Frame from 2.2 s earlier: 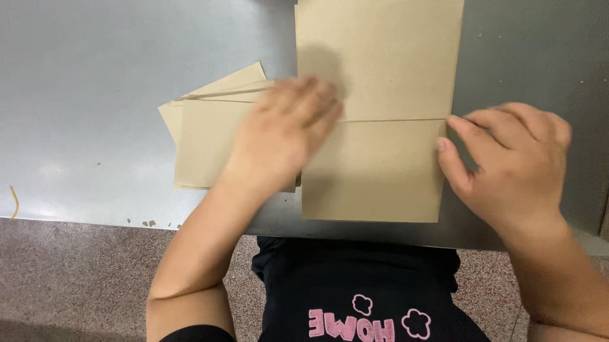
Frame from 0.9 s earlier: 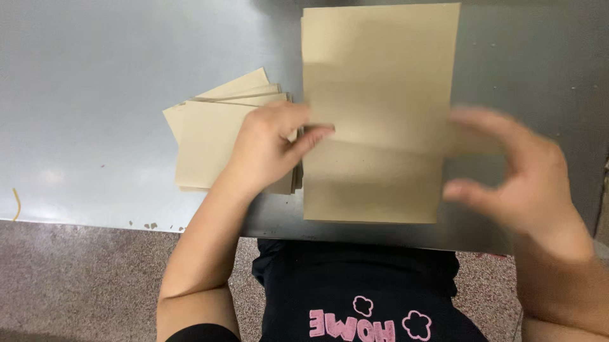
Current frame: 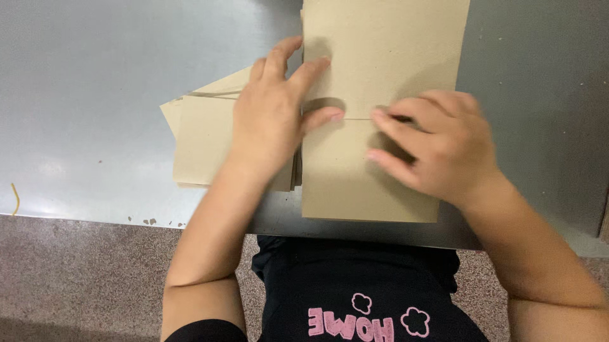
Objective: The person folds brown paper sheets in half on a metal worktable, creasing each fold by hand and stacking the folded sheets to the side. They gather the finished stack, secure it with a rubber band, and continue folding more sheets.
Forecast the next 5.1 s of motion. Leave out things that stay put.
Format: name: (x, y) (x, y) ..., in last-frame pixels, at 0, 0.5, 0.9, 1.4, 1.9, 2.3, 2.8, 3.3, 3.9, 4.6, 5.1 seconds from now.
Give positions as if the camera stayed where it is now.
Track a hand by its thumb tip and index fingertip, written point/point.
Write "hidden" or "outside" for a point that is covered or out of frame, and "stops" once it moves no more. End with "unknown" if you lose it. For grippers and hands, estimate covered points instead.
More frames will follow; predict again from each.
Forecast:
brown paper sheet: (383, 57) (368, 68) (230, 134) (230, 134) (230, 134) (230, 134) (230, 134) (230, 134) (230, 134) (230, 134) hidden
brown paper sheet: (362, 173) (362, 173) (362, 173) (384, 106) (383, 113) (381, 112) (388, 110) (395, 54) (416, 44) (394, 35) (226, 132)
left hand: (340, 114)/(324, 61) (306, 136)/(327, 112) (206, 171)/(216, 166) (319, 141)/(317, 131) (326, 232)/(344, 182) (331, 217)/(327, 199) (301, 158)/(332, 137) (329, 86)/(328, 53) (369, 95)/(349, 41) (334, 117)/(361, 80) (239, 182)/(244, 166)
right hand: (378, 155)/(385, 122) (387, 221)/(389, 190) (389, 223)/(383, 195) (428, 180)/(438, 159) (396, 229)/(392, 195) (401, 224)/(398, 196) (449, 191)/(423, 157) (452, 93)/(498, 38) (387, 155)/(394, 110) (406, 227)/(403, 194) (410, 221)/(404, 192)

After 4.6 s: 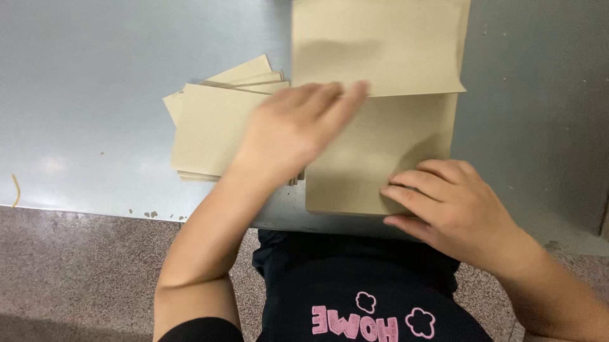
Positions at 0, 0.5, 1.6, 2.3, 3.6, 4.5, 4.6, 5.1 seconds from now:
brown paper sheet: (378, 46) (220, 133) (220, 133) (220, 133) (220, 133) hidden hidden hidden
brown paper sheet: (376, 147) (376, 147) (385, 105) (380, 60) (357, 68) (218, 142) stops
brown paper sheet: hidden hidden hidden (359, 164) (359, 164) (363, 114) stops
left hand: (322, 120)/(347, 86) (232, 180)/(237, 165) (335, 222)/(338, 191) (318, 91)/(301, 35) (307, 126)/(326, 97) (332, 213)/(324, 197) (328, 214)/(322, 196) (323, 213)/(321, 206)
right hand: (390, 226)/(388, 195) (394, 221)/(389, 193) (413, 212)/(415, 204) (441, 103)/(499, 51) (367, 222)/(365, 199) (371, 217)/(369, 198) (373, 219)/(369, 200) (377, 216)/(377, 205)

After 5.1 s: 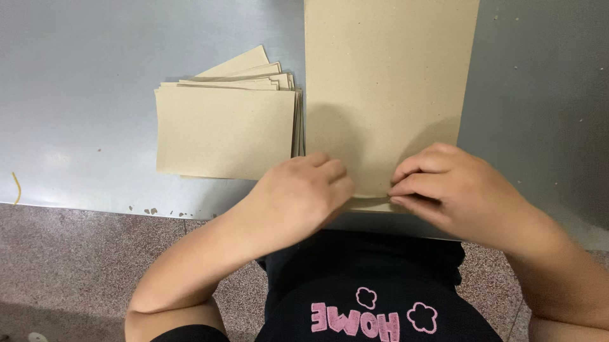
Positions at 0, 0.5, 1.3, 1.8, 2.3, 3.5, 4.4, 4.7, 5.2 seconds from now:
brown paper sheet: (386, 97) (384, 100) (394, 41) (392, 41) (285, 97) (213, 123) stops
brown paper sheet: hidden (372, 168) (372, 168) (372, 168) (372, 168) (397, 93) (402, 27) (397, 32) (330, 80)
left hand: (339, 204)/(337, 196) (325, 114)/(301, 109) (352, 89)/(324, 33) (337, 105)/(353, 73) (232, 140)/(247, 131) (314, 134)/(324, 114) (352, 84)/(324, 33) (327, 100)/(332, 68) (251, 132)/(259, 115)
right hand: (397, 206)/(397, 194) (436, 170)/(450, 111) (375, 112)/(380, 83) (446, 148)/(463, 118) (401, 221)/(390, 186) (477, 144)/(450, 127) (373, 129)/(374, 96) (460, 124)/(468, 105) (394, 217)/(388, 187)

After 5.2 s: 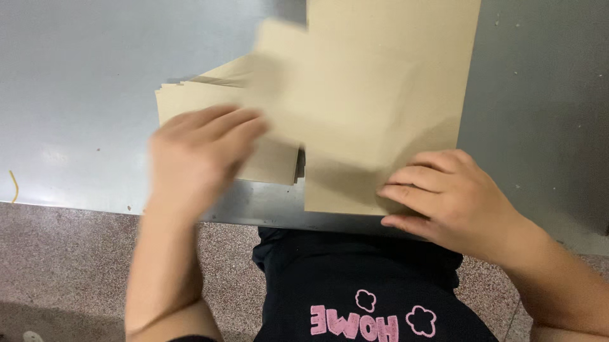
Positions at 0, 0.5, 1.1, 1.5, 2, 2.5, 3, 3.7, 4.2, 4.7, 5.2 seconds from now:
brown paper sheet: (328, 93) (233, 131) (233, 131) (233, 131) (233, 131) (233, 131) (233, 131) (233, 131) (233, 131) hidden hidden
brown paper sheet: (414, 114) (385, 103) (386, 103) (386, 101) (384, 104) (383, 102) (388, 52) (390, 48) (358, 60) (238, 136) (238, 136)
brown paper sheet: hidden hidden hidden hidden hidden hidden (371, 163) (371, 163) (371, 163) (383, 103) (380, 106)
left hand: (249, 138)/(258, 123) (277, 188)/(273, 177) (338, 208)/(337, 192) (331, 214)/(339, 204) (323, 220)/(325, 209) (315, 169)/(334, 146) (327, 72)/(307, 19) (330, 108)/(325, 58) (290, 132)/(309, 102) (261, 180)/(258, 165) (333, 211)/(328, 203)
right hand: (388, 225)/(382, 195) (385, 214)/(381, 196) (389, 219)/(385, 197) (395, 227)/(385, 195) (394, 226)/(386, 194) (414, 211)/(386, 188) (451, 93)/(504, 32) (419, 143)/(429, 114) (382, 224)/(380, 204) (384, 212)/(384, 202) (386, 222)/(381, 201)

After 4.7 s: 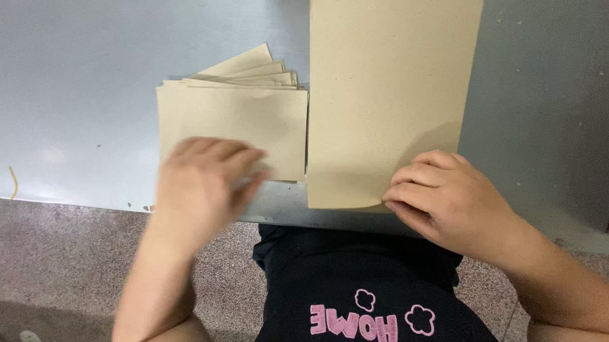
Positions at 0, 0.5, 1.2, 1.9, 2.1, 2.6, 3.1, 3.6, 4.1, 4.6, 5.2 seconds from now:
brown paper sheet: (391, 100) (388, 103) (389, 104) (391, 105) (391, 106) (391, 106) (393, 106) (393, 104) (400, 43) (394, 47) (336, 97)
left hand: (264, 178)/(261, 163) (337, 210)/(332, 202) (329, 210)/(331, 200) (320, 216)/(328, 204) (317, 217)/(326, 204) (312, 217)/(324, 200) (313, 219)/(321, 201) (319, 169)/(335, 149) (337, 50)/(323, 11) (340, 107)/(321, 39) (261, 134)/(277, 116)
right hand: (389, 212)/(389, 201) (390, 222)/(386, 201) (394, 222)/(386, 198) (397, 226)/(385, 193) (396, 226)/(384, 193) (396, 224)/(385, 192) (397, 227)/(385, 193) (416, 220)/(394, 188) (458, 90)/(513, 29) (375, 145)/(378, 112) (371, 221)/(371, 191)

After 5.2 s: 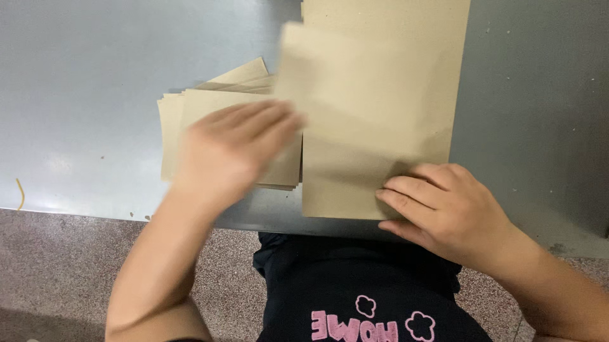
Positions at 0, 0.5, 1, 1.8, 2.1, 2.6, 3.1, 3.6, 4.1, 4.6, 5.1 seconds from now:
brown paper sheet: (352, 93) (235, 134) (235, 134) (235, 134) (235, 134) (235, 134) (235, 134) (235, 134) hidden hidden hidden
brown paper sheet: (362, 181) (362, 181) (399, 102) (407, 41) (402, 45) (398, 46) (400, 51) (400, 50) (261, 115) (239, 125) (239, 125)
brown paper sheet: hidden hidden (391, 165) (391, 165) (391, 165) (391, 165) (366, 175) (382, 169) (387, 109) (397, 106) (399, 104)
left hand: (271, 136)/(287, 117) (244, 183)/(239, 166) (334, 138)/(329, 126) (341, 61)/(334, 35) (345, 69)/(327, 13) (311, 28)/outside (332, 98)/(301, 1) (331, 111)/(343, 96) (223, 153)/(224, 147) (338, 221)/(348, 197) (347, 223)/(353, 199)
right hand: (386, 225)/(386, 194) (393, 223)/(389, 201) (450, 198)/(451, 139) (489, 66)/(488, 45) (457, 61)/(473, 18) (478, 77)/(472, 84) (363, 129)/(342, 108) (462, 136)/(469, 117) (391, 228)/(388, 191) (420, 213)/(412, 184) (414, 224)/(408, 187)

